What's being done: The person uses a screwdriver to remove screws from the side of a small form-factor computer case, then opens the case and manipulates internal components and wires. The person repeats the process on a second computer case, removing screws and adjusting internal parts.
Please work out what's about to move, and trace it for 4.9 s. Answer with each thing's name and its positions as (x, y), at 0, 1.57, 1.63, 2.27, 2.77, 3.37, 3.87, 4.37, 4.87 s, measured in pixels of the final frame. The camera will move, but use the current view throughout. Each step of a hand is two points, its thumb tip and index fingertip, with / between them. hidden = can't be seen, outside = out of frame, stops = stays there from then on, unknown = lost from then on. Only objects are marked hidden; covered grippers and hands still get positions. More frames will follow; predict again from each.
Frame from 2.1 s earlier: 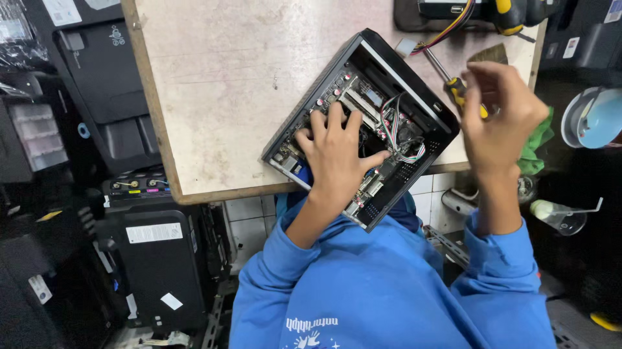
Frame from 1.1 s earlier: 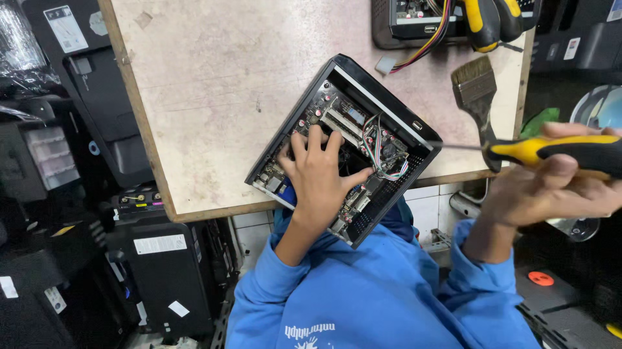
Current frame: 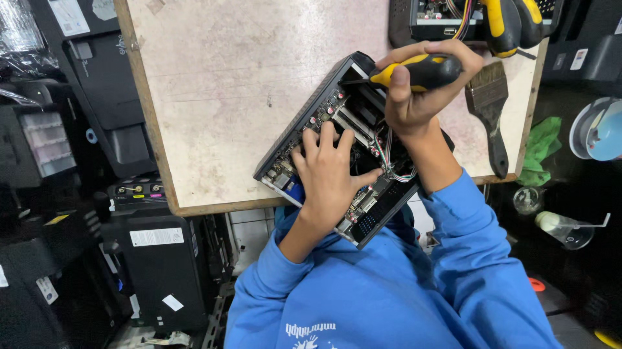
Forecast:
open black mini computer case with white and green wires: (352, 149) (352, 148) (352, 146) (350, 150) (356, 157) (351, 151) (361, 162) (355, 158) (355, 158)
small yellow and black screwdriver: (398, 74) (379, 72) (376, 72) hidden hidden hidden (380, 86) (400, 73) (363, 91)
long black and yellow screwdriver with yellow end cap: (497, 19) (497, 19) (497, 19) (497, 19) (497, 19) (497, 19) (497, 19) (502, 8) outside
left hand: (377, 173)/(348, 143) (378, 173)/(348, 138) (379, 173)/(348, 137) (375, 155)/(347, 139) (360, 78)/(368, 71) (384, 77)/(386, 68) (392, 86)/(386, 54) (392, 79)/(396, 48) (364, 87)/(357, 57)
right hand: (402, 68)/(429, 48) (431, 73)/(397, 46) (428, 65)/(397, 50) (356, 61)/(405, 41) (343, 46)/(369, 33) (358, 78)/(392, 51) (370, 57)/(391, 38) (450, 36)/outside (480, 47)/(533, 3)

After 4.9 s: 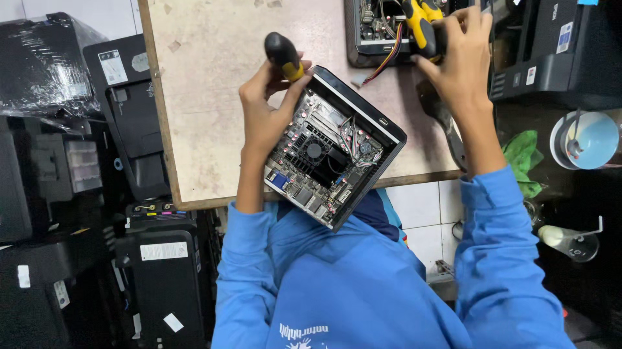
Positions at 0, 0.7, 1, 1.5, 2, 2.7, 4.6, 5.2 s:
small yellow and black screwdriver: (292, 68) (266, 89) (261, 94) (255, 91) stops
long black and yellow screwdriver with yellow end cap: (418, 21) (407, 72) (362, 70) (337, 68) (334, 68) (296, 85) (312, 62) (312, 65)
left hand: (307, 78)/(299, 58) (268, 104)/(259, 91) (264, 101)/(255, 88) (341, 147)/(335, 141) stops
right hand: (411, 60)/(438, 24) (434, 46)/(428, 52) (356, 45)/(360, 56) (357, 55)/(352, 49) (348, 60)/(344, 52) (293, 99)/(283, 74) (342, 46)/(318, 45) (300, 65)/(321, 56)

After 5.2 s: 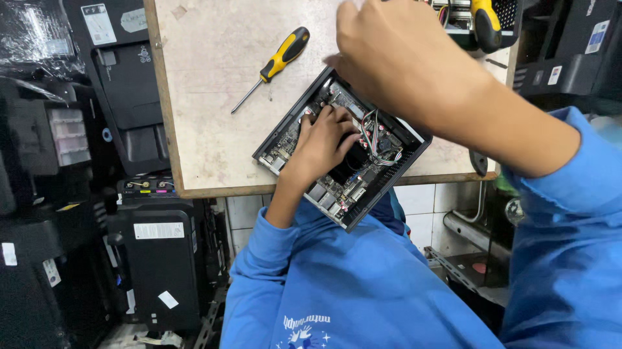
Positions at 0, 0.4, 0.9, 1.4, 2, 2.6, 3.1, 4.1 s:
open black mini computer case with white and green wires: (342, 143) (343, 144) (346, 143) (346, 143) (344, 143) (349, 146) (347, 148) (354, 151)
long black and yellow screwdriver with yellow end cap: (352, 53) (352, 56) (351, 59) (350, 61) hidden hidden (370, 53) (475, 77)
left hand: (359, 137)/(354, 136) (359, 138)/(355, 136) (350, 111)/(347, 95) (376, 72)/(368, 48) (375, 52)/(372, 38) (389, 68)/(392, 38) (379, 63)/(372, 56) (278, 95)/(268, 79)
right hand: (336, 51)/(363, 43) (371, 38)/(367, 53) (351, 58)/(370, 38) (394, 65)/(366, 61) (385, 49)/(372, 28) (377, 3)/(398, 22) (407, 61)/(395, 46) (515, 81)/(519, 78)

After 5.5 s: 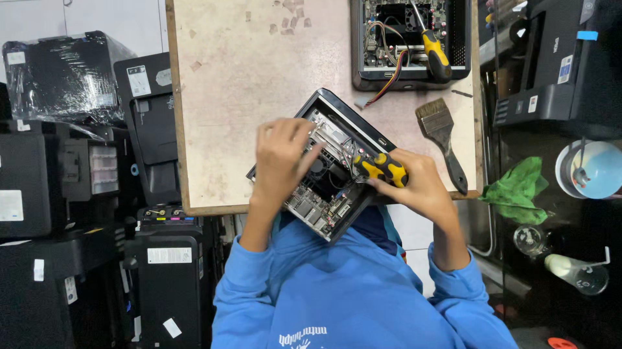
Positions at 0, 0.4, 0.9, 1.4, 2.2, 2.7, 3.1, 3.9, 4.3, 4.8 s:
small yellow and black screwdriver: (367, 169) (358, 159) (360, 151) (353, 153) (362, 157) (368, 160) (343, 167) (333, 166) (349, 158) (349, 158)
long black and yellow screwdriver with yellow end cap: (385, 165) (379, 153) (372, 139) (358, 141) (358, 141) (358, 141) (358, 141) (353, 155) (350, 157) (366, 155)
yellow and black flat-blade screwdriver: (431, 43) (431, 43) (431, 43) (430, 45) (407, 123) (404, 123) (404, 157) (387, 155) (377, 153) (406, 184)
left hand: (327, 150)/(314, 133) (288, 164)/(272, 151) (287, 166)/(269, 155) (283, 167)/(268, 154) (382, 177)/(363, 147) (393, 174)/(365, 153) (389, 198)/(387, 184) (362, 196)/(370, 187) (361, 207)/(370, 198) (394, 255)/(385, 246)
right hand: (372, 182)/(383, 172) (362, 175)/(370, 165) (379, 155)/(385, 138) (416, 75)/(424, 55) (400, 140)/(414, 134) (397, 137)/(414, 131) (402, 171)/(416, 161) (365, 170)/(367, 151) (363, 174)/(361, 145) (387, 236)/(386, 209)

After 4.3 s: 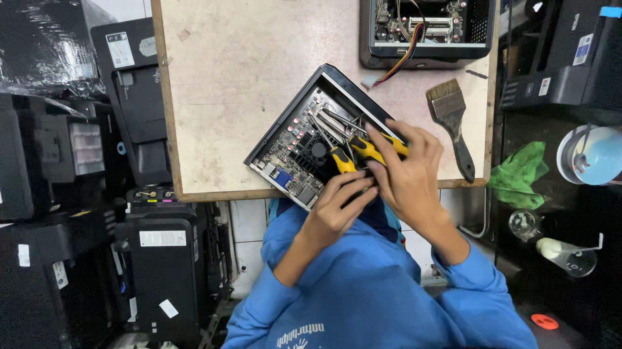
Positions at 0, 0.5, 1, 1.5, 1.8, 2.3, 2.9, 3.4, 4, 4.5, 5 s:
open black mini computer case with white and green wires: (328, 146) (330, 144) (328, 148) (326, 146) (324, 146) (325, 145) (324, 146) (322, 143) (325, 145) (323, 145) (278, 104)
long black and yellow screwdriver with yellow end cap: (364, 147) (383, 146) stops
yellow and black flat-blade screwdriver: (393, 143) (420, 176) (472, 127) (382, 133) (378, 131) (373, 129) (374, 127) (373, 125) (374, 127) (374, 131) (283, 143)
left hand: (370, 199)/(380, 190) (405, 251)/(397, 244) (355, 211)/(371, 181) (354, 199)/(360, 185) (355, 198)/(358, 186) (356, 197)/(358, 186) (359, 197)/(359, 185) (406, 182)/(417, 172) (403, 178)/(407, 166) (355, 202)/(355, 189) (283, 169)/(287, 162)
right hand: (373, 164)/(371, 132) (395, 230)/(395, 201) (457, 149)/(485, 111) (388, 138)/(382, 130) (383, 133)/(378, 128) (383, 131)/(377, 130) (381, 128)/(375, 117) (392, 146)/(395, 122) (393, 149)/(399, 131) (401, 141)/(395, 126) (358, 142)/(358, 120)

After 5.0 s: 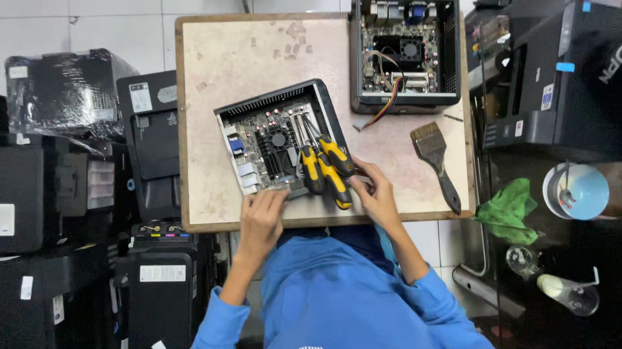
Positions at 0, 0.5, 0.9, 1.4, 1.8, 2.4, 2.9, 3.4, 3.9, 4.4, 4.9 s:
open black mini computer case with white and green wires: (282, 143) (226, 92) (225, 93) (232, 108) (247, 148) (256, 159) stops
open black mini computer case with perforated side: (405, 53) (405, 53) (408, 62) (368, 100) (365, 104) stops
small yellow and black screwdriver: (309, 159) (309, 159) (309, 159) (309, 159) (309, 159) (309, 159) (309, 159) (309, 159) (270, 175) (260, 154) (256, 94)
long black and yellow screwdriver with yellow end cap: (328, 172) (328, 172) (328, 172) (328, 172) (328, 172) (328, 172) (328, 172) (328, 172) (294, 211) (295, 144) (278, 81)
yellow and black flat-blade screwdriver: (328, 148) (328, 148) (328, 148) (328, 148) (328, 148) (328, 148) (328, 148) (328, 148) (307, 197) (315, 139) (300, 102)
multicolored power cable with white connector: (388, 105) (388, 105) (379, 127) (360, 160) (364, 165) (345, 172) (292, 194) (329, 167) (301, 200) (288, 105) (267, 61)
left hand: (285, 199)/(288, 193) (231, 153)/(220, 145) (234, 142)/(220, 149) (225, 145)/(221, 163) (233, 189)/(230, 203) (237, 227)/(219, 216) (270, 232)/(268, 217) (251, 224)/(241, 196) (283, 196)/(292, 171) (276, 146)/(273, 118) (272, 85)/(270, 74)
right hand: (351, 176)/(352, 157) (324, 121)/(319, 113) (380, 99)/(390, 99) (365, 138)/(356, 135) (362, 148)/(355, 148) (349, 179)/(348, 153) (290, 200)/(279, 184) (338, 189)/(342, 174) (294, 213)/(284, 207) (285, 129)/(284, 122) (259, 79)/(274, 83)

